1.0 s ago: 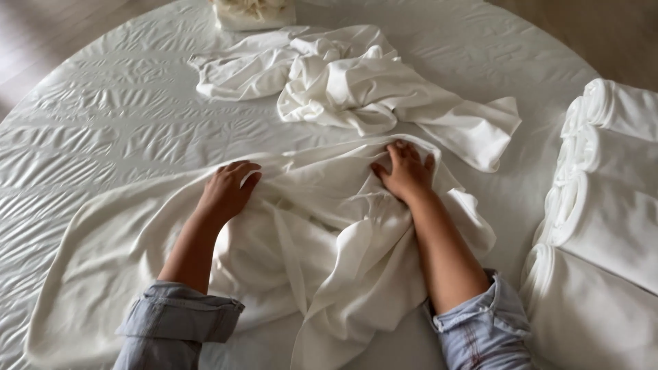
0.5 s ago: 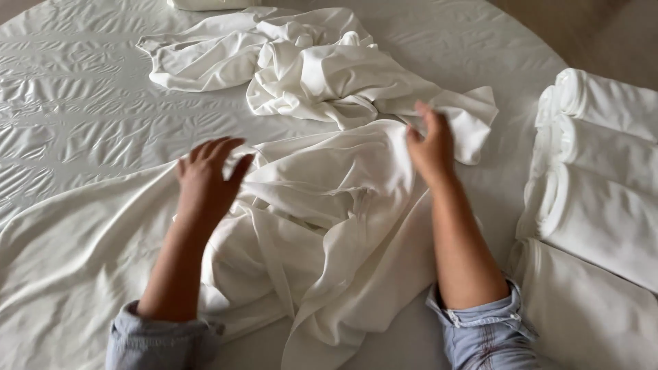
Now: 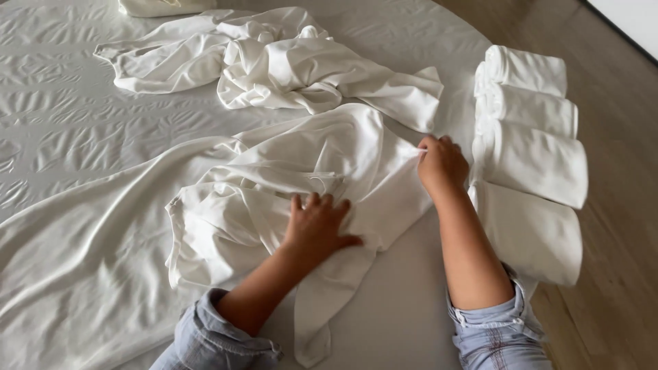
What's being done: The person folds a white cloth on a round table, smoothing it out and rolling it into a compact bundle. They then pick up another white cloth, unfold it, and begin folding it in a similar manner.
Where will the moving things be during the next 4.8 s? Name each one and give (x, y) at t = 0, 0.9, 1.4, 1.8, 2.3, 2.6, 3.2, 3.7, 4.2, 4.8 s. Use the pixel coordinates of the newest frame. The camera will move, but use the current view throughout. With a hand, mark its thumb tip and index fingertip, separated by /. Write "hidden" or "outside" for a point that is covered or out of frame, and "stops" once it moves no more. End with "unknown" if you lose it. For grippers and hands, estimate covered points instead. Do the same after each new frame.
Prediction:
large white cloth, partly bunched: (242, 216) (236, 217) (215, 225) (219, 229) (228, 235) (232, 234) (246, 230) (255, 219) (235, 229) (242, 235)
left hand: (361, 246)/(348, 206) (348, 272)/(360, 251) (258, 216)/(265, 204) (323, 256)/(321, 233) (296, 294)/(293, 289) (310, 292)/(313, 285) (425, 290)/(413, 272) (432, 278)/(432, 270) (429, 284)/(427, 275) (445, 307)/(449, 278)
right hand: (422, 156)/(421, 153) (427, 156)/(425, 151) (428, 154)/(434, 141) (402, 164)/(417, 141) (417, 220)/(422, 189) (425, 217)/(414, 192) (396, 150)/(400, 146) (416, 129)/(416, 122) (410, 114)/(403, 107) (331, 122)/(318, 123)

